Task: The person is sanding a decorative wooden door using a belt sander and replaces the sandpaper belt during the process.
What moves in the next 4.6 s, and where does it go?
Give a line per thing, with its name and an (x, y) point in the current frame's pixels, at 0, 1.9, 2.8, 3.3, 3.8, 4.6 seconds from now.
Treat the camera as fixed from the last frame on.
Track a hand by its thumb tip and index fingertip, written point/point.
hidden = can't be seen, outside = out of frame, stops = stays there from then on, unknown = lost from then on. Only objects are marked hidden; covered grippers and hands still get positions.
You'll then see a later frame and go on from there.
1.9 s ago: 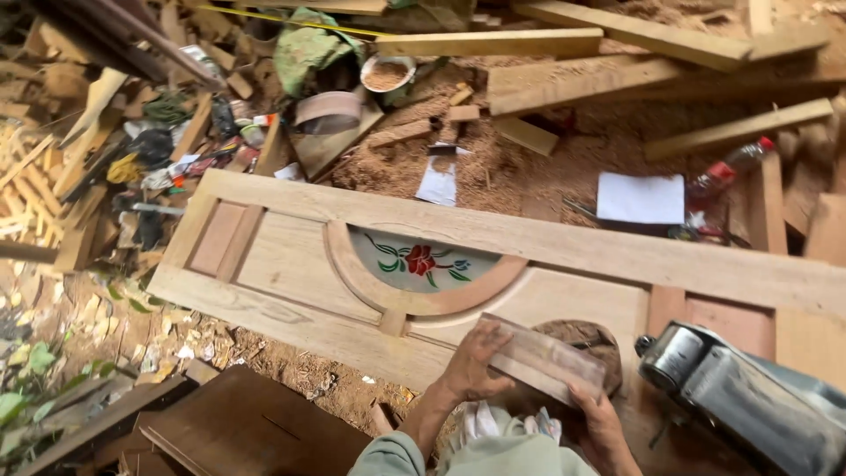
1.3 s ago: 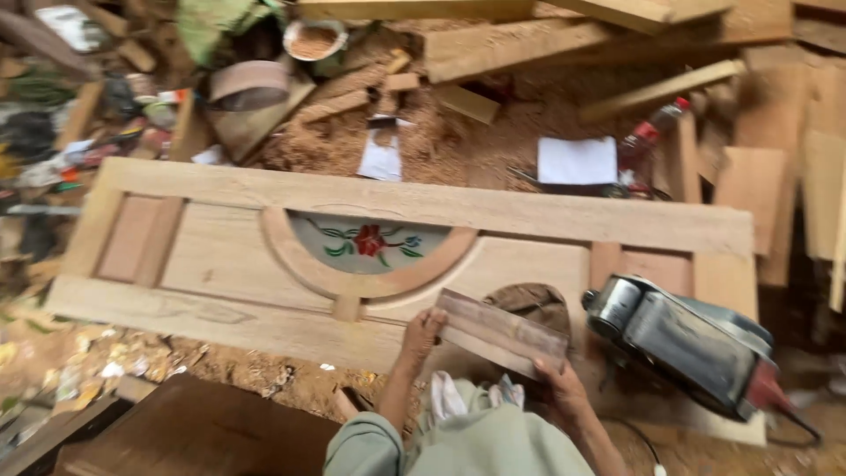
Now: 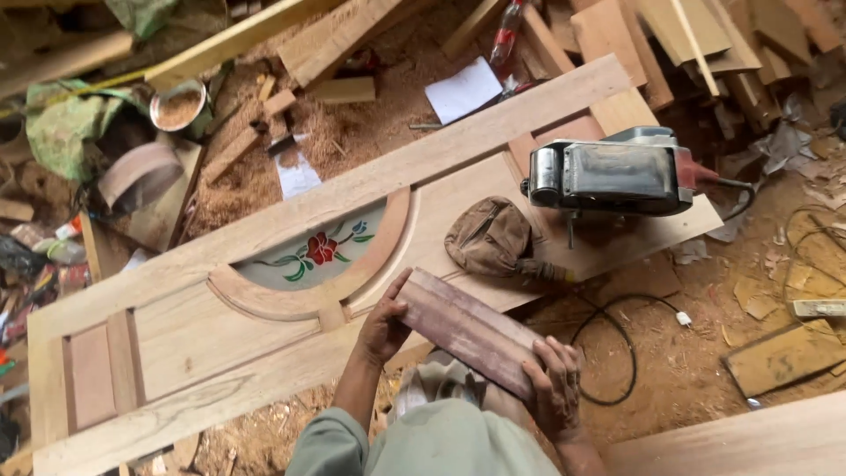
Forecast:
worn striped sanding belt: (471, 333) hidden hidden (323, 289) stops
reddish-brown sanding belt: (140, 176) (140, 176) (138, 174) (211, 237) (236, 272) (202, 264)
left hand: (407, 307)/(412, 269) (112, 294)/(92, 296) (109, 291)/(90, 293) (122, 295)/(100, 297) (122, 295)/(102, 299) (99, 283)/(86, 292)
right hand: (532, 376)/(526, 363) (265, 252)/(277, 231) (139, 155)/(153, 160) (211, 267)/(215, 258) (243, 299)/(246, 287) (240, 305)/(251, 285)

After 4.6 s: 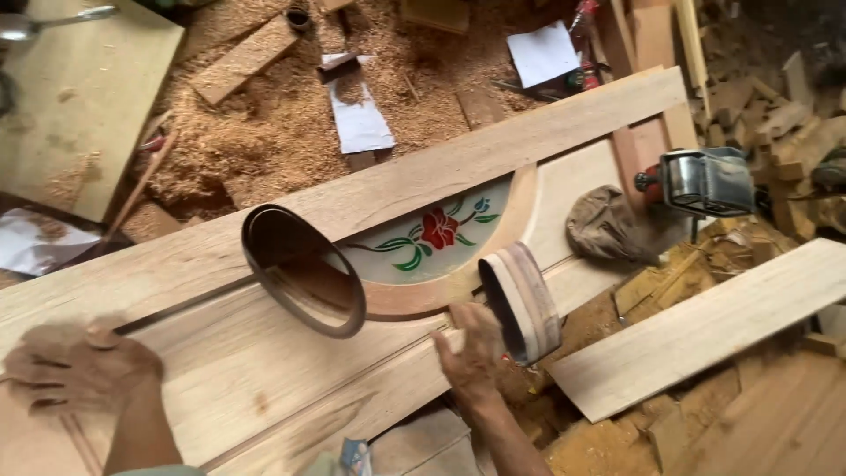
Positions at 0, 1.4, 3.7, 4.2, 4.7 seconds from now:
worn striped sanding belt: (520, 303) (520, 303) (434, 311) stops
left hand: (77, 325)/(19, 346) (101, 329)/(37, 344) (102, 338)/(40, 344) (100, 331)/(41, 344) (107, 332)/(37, 349)
right hand: (430, 331)/(453, 304) (488, 354)/(515, 331) (465, 375)/(452, 357) (450, 374)/(447, 355) (445, 375)/(448, 370)

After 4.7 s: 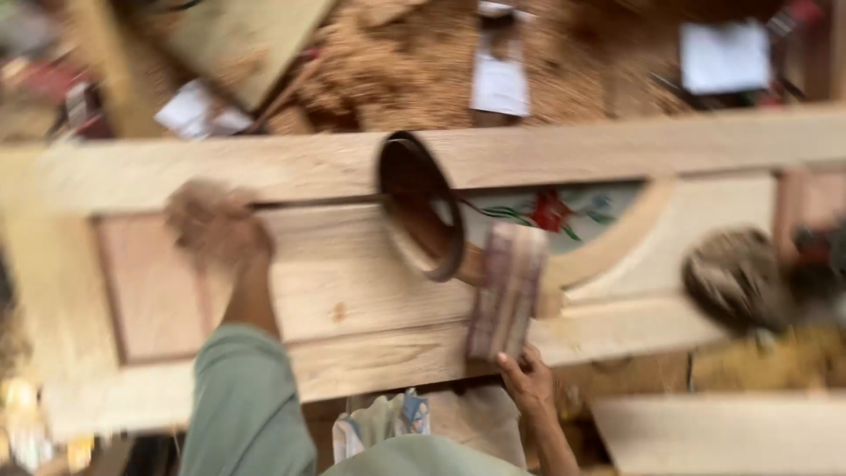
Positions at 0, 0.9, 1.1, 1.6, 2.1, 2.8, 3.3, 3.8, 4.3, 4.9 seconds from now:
worn striped sanding belt: (508, 294) (514, 304) (488, 278) (441, 295) (422, 317) (365, 60) outside outside stops
reddish-brown sanding belt: (420, 205) (420, 205) (420, 205) (420, 205) (420, 205) (420, 205) (420, 205) (409, 200) (474, 225) (616, 356)
left hand: (231, 202)/(180, 195) outside (410, 464)/(404, 462) (375, 421)/(373, 410) (373, 453)/(373, 440) (180, 264)/(125, 276) (164, 238)/(135, 252) (163, 239)/(132, 253) (212, 256)/(150, 264) (617, 327)/(586, 297)
right hand: (502, 355)/(504, 352) (546, 371)/(549, 360) (538, 347)/(548, 342) (492, 372)/(494, 345) (471, 400)/(462, 365) (404, 177)/(424, 159) outside (385, 258)/(420, 211) (491, 311)/(498, 290) (703, 393)/(662, 359)

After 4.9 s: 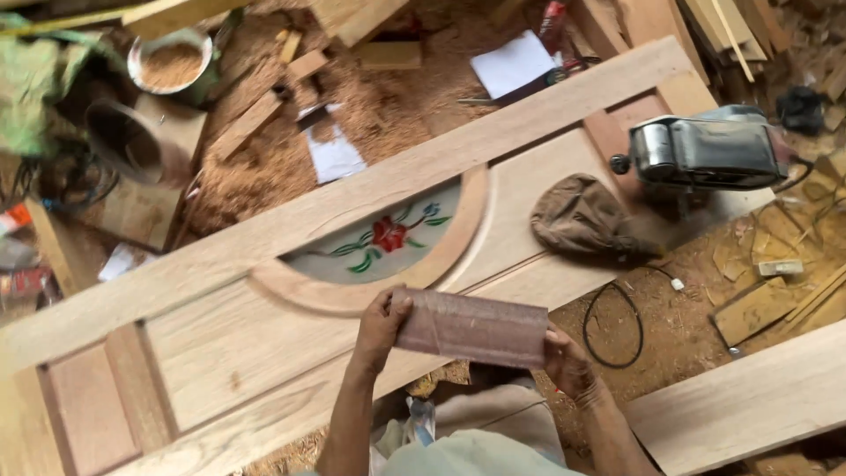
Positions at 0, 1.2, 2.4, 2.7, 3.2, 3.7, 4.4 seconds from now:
reddish-brown sanding belt: (471, 329) (663, 284) (692, 240) (679, 226) (689, 212) (680, 204) (697, 205)
left hand: (411, 298)/(408, 285) (629, 245)/(609, 270) (674, 203)/(646, 204) (661, 181)/(639, 186) (662, 161)/(641, 176) (633, 165)/(617, 191) (761, 153)/(751, 125)
right hand: (547, 332)/(521, 318) (757, 290)/(723, 291) (774, 255)/(759, 232) (748, 248)/(741, 228) (771, 216)/(757, 212) (787, 200)/(766, 205) (790, 207)/(761, 213)

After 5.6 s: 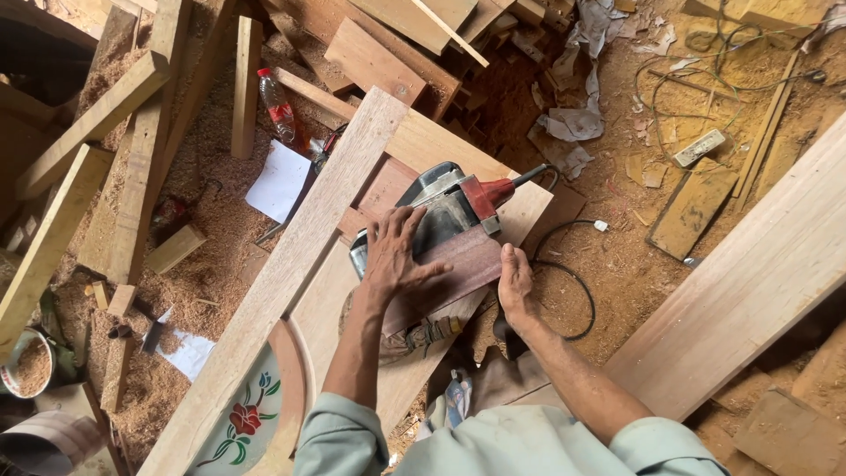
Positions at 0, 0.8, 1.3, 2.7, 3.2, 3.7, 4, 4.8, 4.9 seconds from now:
reddish-brown sanding belt: (447, 274) (446, 262) (430, 271) (450, 254) (439, 271) (438, 270) (435, 267) (430, 261) (432, 260)
left hand: (455, 275)/(425, 210) (437, 314)/(412, 223) (423, 294)/(366, 235) (426, 255)/(399, 199) (412, 329)/(364, 267) (393, 312)/(360, 270) (398, 321)/(356, 268) (389, 325)/(348, 251) (391, 325)/(352, 252)
right hand: (508, 247)/(500, 254) (490, 257)/(522, 239) (463, 218)/(469, 205) (470, 273)/(486, 216) (519, 259)/(509, 236) (500, 264)/(518, 224) (493, 270)/(506, 213) (511, 243)/(494, 206) (511, 241)/(486, 202)

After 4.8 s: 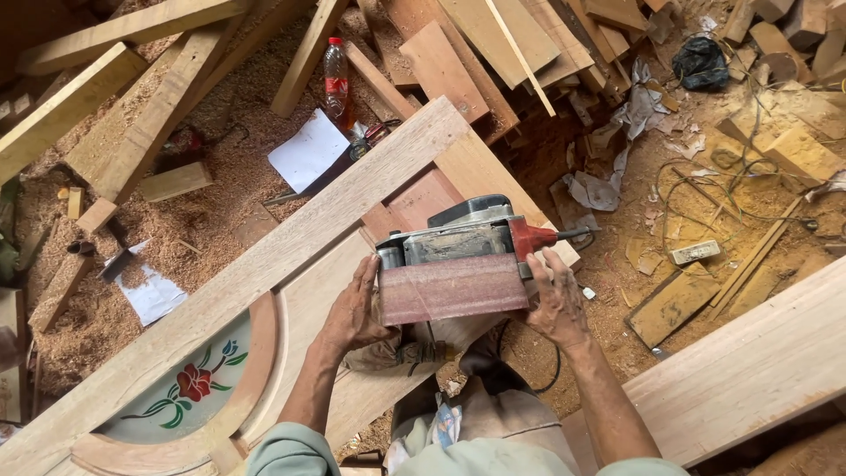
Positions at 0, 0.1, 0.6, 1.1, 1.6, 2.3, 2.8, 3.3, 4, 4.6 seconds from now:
reddish-brown sanding belt: (452, 288) (455, 288) (449, 269) (448, 268) (466, 262) (466, 263) (468, 266) (479, 265) (481, 259) (470, 260)
black and red belt sander: (456, 242) (456, 242) (459, 238) (459, 242) (467, 245) (467, 246) (469, 250) (482, 255) (486, 252) (476, 257)
left hand: (394, 339)/(378, 253) (396, 340)/(381, 255) (394, 319)/(383, 244) (394, 318)/(382, 245) (473, 279)/(465, 233) (471, 283)/(461, 230) (470, 285)/(463, 235) (471, 284)/(465, 232) (473, 278)/(467, 229) (460, 272)/(461, 231)
right hand: (531, 295)/(529, 255) (532, 293)/(524, 249) (530, 270)/(523, 240) (535, 283)/(519, 238) (446, 355)/(455, 339) (427, 336)/(428, 339) (466, 327)/(467, 332) (476, 310)/(543, 267) (490, 299)/(531, 260) (474, 304)/(468, 288)

